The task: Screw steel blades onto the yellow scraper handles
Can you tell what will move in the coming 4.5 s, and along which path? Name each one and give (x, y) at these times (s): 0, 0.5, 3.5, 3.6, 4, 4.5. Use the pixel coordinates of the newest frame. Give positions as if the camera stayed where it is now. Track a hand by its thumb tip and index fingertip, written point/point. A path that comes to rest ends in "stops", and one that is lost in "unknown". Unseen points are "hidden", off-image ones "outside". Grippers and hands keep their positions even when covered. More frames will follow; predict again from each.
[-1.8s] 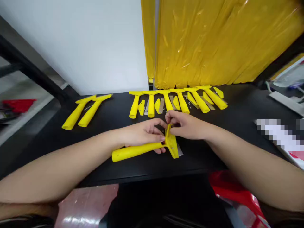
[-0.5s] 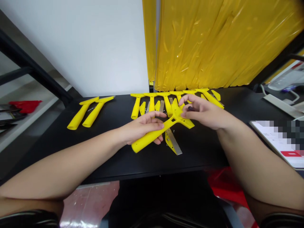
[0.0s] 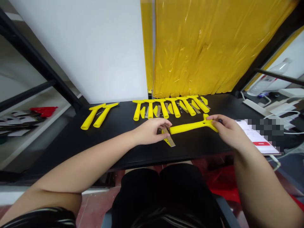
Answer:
steel blade: (170, 139) hidden (129, 115) stops
small yellow clamp plate: (167, 140) (169, 142) hidden hidden (125, 115) (126, 113)
left hand: (170, 136)/(172, 128) (176, 145)/(178, 131) (127, 103)/(130, 102) (125, 103)/(128, 101) (123, 126)/(121, 119) (126, 120)/(124, 112)
right hand: (212, 121)/(207, 120) (220, 131)/(217, 130) unknown

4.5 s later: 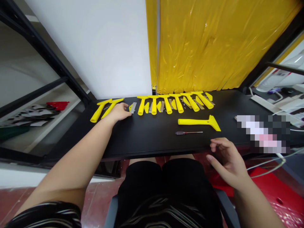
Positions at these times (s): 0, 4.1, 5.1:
yellow scraper handle: (199, 122) (199, 122) (135, 113)
left hand: (131, 114)/(128, 107) (135, 106)/(135, 105) (129, 119)/(125, 118)

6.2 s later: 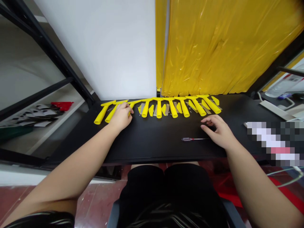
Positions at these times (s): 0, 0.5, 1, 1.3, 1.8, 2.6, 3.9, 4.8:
yellow scraper with blade: (113, 112) (113, 112) (113, 112) (113, 112) (113, 112) (113, 112) (113, 112) (127, 115)
left hand: (129, 114)/(133, 114) (130, 114)/(133, 114) (134, 113)/(136, 113) (135, 113)/(138, 112) (145, 115)/(146, 108) (146, 117)/(149, 110) (139, 109)/(138, 103) unknown
right hand: (202, 125)/(201, 123) (201, 126)/(201, 124) (200, 127)/(200, 124) (200, 127)/(200, 125) (200, 127)/(200, 125) (200, 127)/(200, 125) (200, 127)/(200, 125) (209, 143)/(200, 139)

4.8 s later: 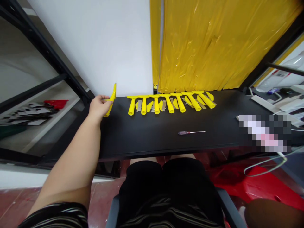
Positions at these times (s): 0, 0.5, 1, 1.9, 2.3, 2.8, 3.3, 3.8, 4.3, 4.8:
yellow scraper with blade: (123, 111) (132, 113) (157, 128) (159, 126) (160, 126) (161, 126) (163, 127) (164, 129) (163, 125) (163, 124)
small screwdriver: (189, 132) (186, 132) (190, 109) (176, 106) (172, 110) (173, 110) (173, 111) (172, 112) (173, 110) (173, 109)
right hand: (203, 134)/(195, 131) (186, 134)/(180, 128) (185, 111)/(187, 109) (177, 104)/(179, 101) (172, 108)/(175, 105) (170, 112)/(175, 106) (170, 113)/(175, 107) (171, 111)/(176, 106) stops

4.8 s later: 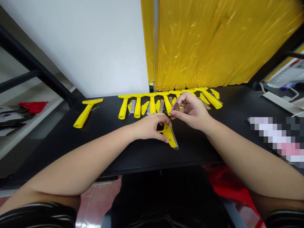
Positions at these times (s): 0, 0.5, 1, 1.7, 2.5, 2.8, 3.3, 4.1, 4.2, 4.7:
right hand: (170, 116)/(178, 108) (166, 117)/(176, 110) (167, 114)/(174, 108) (172, 106)/(176, 104) (174, 102)/(176, 105) (175, 98)/(170, 108) (176, 96)/(171, 105) (175, 100)/(176, 107) (176, 97)/(175, 110) (178, 96)/(176, 110)

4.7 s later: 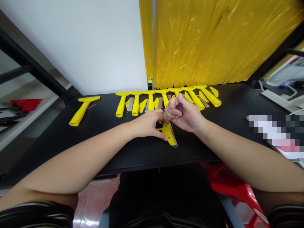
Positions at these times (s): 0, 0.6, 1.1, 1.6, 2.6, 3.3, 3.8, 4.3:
small screwdriver: (174, 112) (170, 114) (170, 114) (170, 113) (171, 113) (174, 112) (180, 121) (176, 121)
right hand: (176, 93)/(174, 107) (175, 99)/(174, 104) (175, 99)/(174, 105) (175, 98)/(174, 106) (175, 99)/(176, 103) (177, 93)/(173, 110) (186, 107)/(183, 118) (181, 112)/(180, 117)

